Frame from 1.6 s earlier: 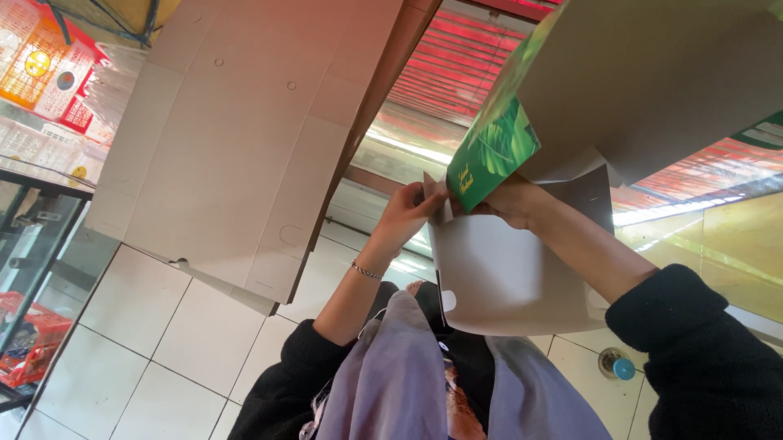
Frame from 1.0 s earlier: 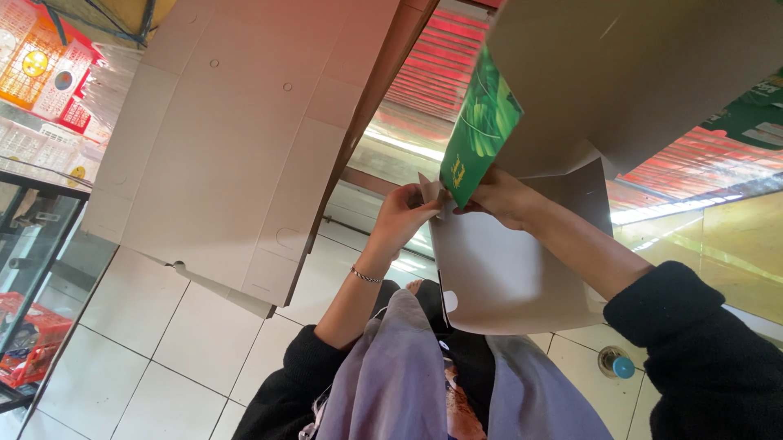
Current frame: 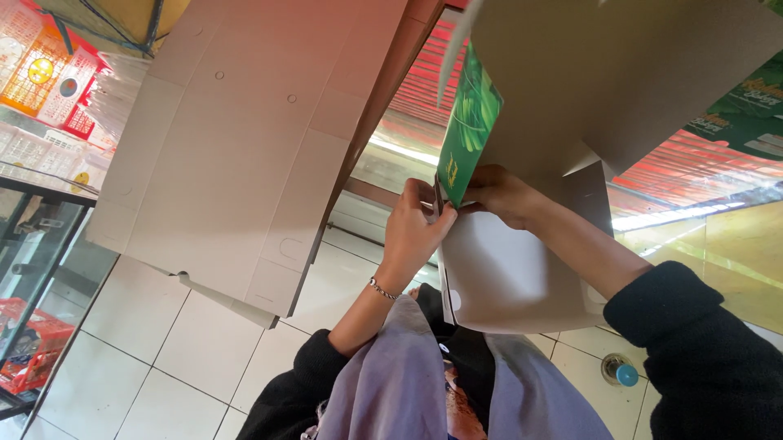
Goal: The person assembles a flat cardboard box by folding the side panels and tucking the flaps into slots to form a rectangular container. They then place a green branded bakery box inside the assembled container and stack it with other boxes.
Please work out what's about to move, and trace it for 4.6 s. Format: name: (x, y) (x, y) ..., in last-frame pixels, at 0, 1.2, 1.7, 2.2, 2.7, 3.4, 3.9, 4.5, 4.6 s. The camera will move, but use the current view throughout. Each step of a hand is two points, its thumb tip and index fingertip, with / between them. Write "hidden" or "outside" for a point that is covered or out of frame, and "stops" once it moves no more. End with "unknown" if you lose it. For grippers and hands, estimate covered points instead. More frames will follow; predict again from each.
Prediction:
green Kaluna Bakery cardboard box: (563, 149) (526, 136) (492, 118) (473, 127) (453, 124) (475, 105) (454, 130) (451, 132) (446, 131)
left hand: (453, 208)/(430, 195) (470, 186)/(460, 181) (605, 201)/(631, 181) (557, 159)/(560, 158) (546, 174)/(542, 172) (545, 130)/(559, 105) (508, 179)/(520, 145) (514, 186)/(525, 156) (517, 188)/(521, 163)
right hand: (455, 192)/(446, 187) (575, 216)/(613, 202) (533, 230)/(535, 221) (542, 227)/(546, 205) (525, 232)/(532, 227) (561, 215)/(562, 199) (542, 199)/(540, 190) (541, 187)/(533, 186) (538, 186)/(533, 187)

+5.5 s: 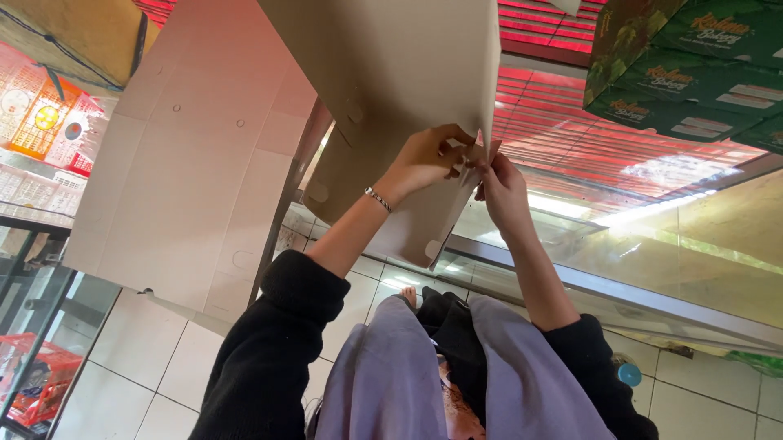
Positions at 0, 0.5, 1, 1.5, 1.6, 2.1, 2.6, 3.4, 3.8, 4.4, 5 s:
green Kaluna Bakery cardboard box: (398, 110) (415, 106) (420, 104) (428, 112) (433, 109) (451, 106) (455, 99) (479, 102) (476, 105) (484, 114) (484, 111)
left hand: (468, 155)/(469, 146) (464, 152)/(474, 151) (470, 153)/(483, 145) (475, 159)/(488, 151) (474, 166)/(485, 151) (359, 89)/(304, 58) (382, 81)/(381, 10) (401, 95)/(398, 79) (407, 122)/(399, 106) (413, 137)/(402, 104) (410, 138)/(389, 99)
right hand: (483, 160)/(475, 162) (457, 171)/(478, 163) (472, 161)/(493, 160) (491, 154)/(506, 140) (496, 147)/(514, 129) (517, 141)/(536, 124) (445, 18)/(438, 101) (437, 92)/(451, 84) (441, 122)/(450, 111) (437, 138)/(444, 123) (436, 118)/(428, 107)

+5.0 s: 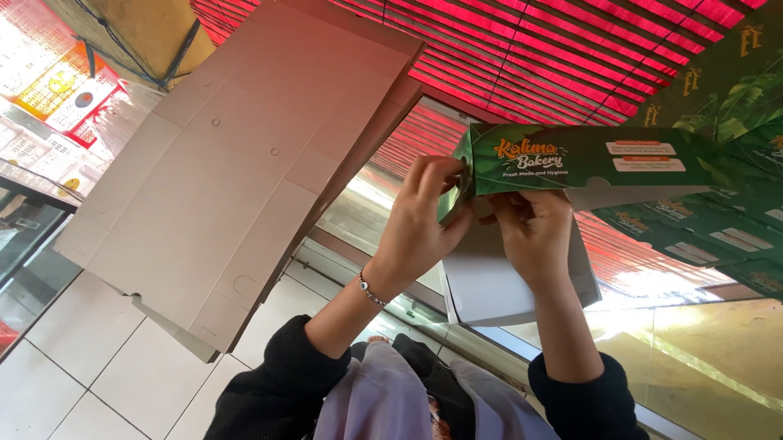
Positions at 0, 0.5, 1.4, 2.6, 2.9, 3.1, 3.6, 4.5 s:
green Kaluna Bakery cardboard box: (544, 202) (543, 197) (476, 178) (465, 168) (459, 164) (462, 158) (463, 166) (459, 181)
left hand: (468, 207)/(462, 170) (452, 191)/(453, 173) (475, 187)/(462, 153) (469, 184)/(462, 175) (492, 213)/(486, 202) (490, 217)/(484, 203) (488, 227)/(497, 207) (504, 245)/(508, 223)
right hand: (493, 193)/(488, 182) (480, 176)/(476, 169) (530, 223)/(562, 210) (560, 216)/(565, 215) (523, 220)/(533, 223) (515, 224)/(526, 225) (533, 225)/(546, 219) (537, 235)/(548, 234)

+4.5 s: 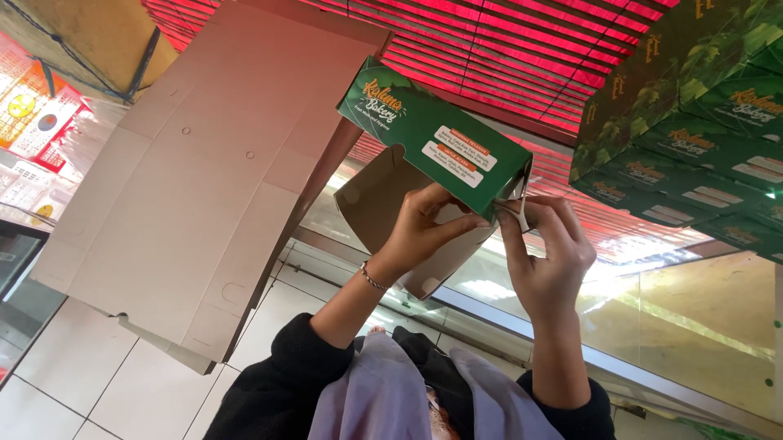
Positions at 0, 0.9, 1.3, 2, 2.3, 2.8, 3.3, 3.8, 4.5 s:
green Kaluna Bakery cardboard box: (428, 165) (442, 172) (455, 176) (450, 199) (492, 226) (478, 216) (472, 237) (463, 241) (482, 206)
left hand: (478, 224)/(479, 202) (499, 232)/(507, 210) (515, 226)/(530, 206) (503, 228)/(513, 210) (410, 274)/(392, 271) (387, 184)/(393, 154) (385, 223)/(390, 192) (407, 267)/(389, 218) (409, 211)/(405, 192)
right hand: (506, 210)/(517, 207) (502, 240)/(549, 226) (531, 226)/(563, 222) (552, 216)/(575, 226) (586, 195)/(628, 200) (540, 205)/(539, 188) (559, 241)/(554, 206) (518, 292)/(537, 260) (515, 261)/(548, 234)

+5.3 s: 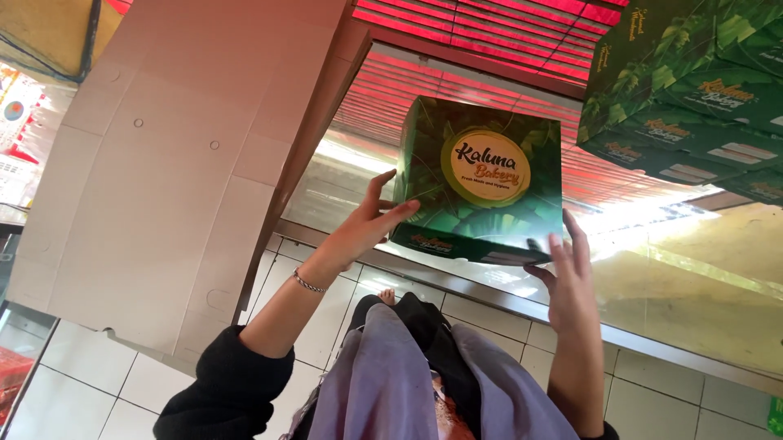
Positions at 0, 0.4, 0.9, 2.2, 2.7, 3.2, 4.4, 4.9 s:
green Kaluna Bakery cardboard box: (480, 177) (486, 179) (478, 181) (484, 173) (483, 173) (478, 172) (481, 160) (482, 161)
left hand: (412, 206)/(395, 172) (408, 196)/(400, 179) (397, 209)/(392, 189) (401, 224)/(382, 186) (404, 212)/(400, 179) (414, 243)/(414, 197) (406, 237)/(406, 201) (405, 241)/(404, 200)
right hand: (554, 238)/(565, 210) (588, 226)/(571, 206) (573, 239)/(565, 220) (557, 247)/(572, 218) (526, 243)/(559, 211) (509, 245)/(534, 222) (411, 236)/(405, 185) (407, 233)/(404, 179)

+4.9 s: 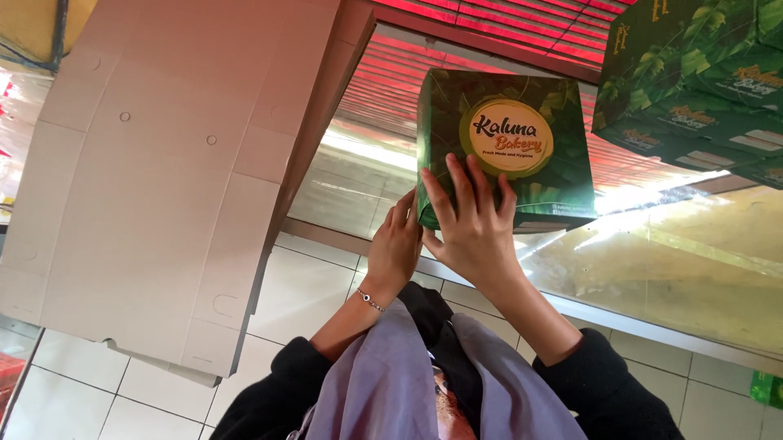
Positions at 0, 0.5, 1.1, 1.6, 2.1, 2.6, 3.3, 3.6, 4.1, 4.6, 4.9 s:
green Kaluna Bakery cardboard box: (504, 147) (494, 148) (499, 148) (500, 155) (543, 201) (659, 245) (774, 276) outside outside outside outside
left hand: (420, 232)/(419, 189) (401, 211)/(402, 185) (422, 173)/(409, 134) (435, 192)/(417, 144) (480, 251)/(458, 188) (591, 307)/(565, 238) (705, 340)/(680, 252) (757, 358)/(748, 247) outside outside outside
right hand: (427, 224)/(427, 169) (420, 234)/(420, 177) (562, 199)/(593, 173) (545, 232)/(571, 193) (593, 278)/(620, 236) (707, 328)/(733, 282) outside outside outside outside outside

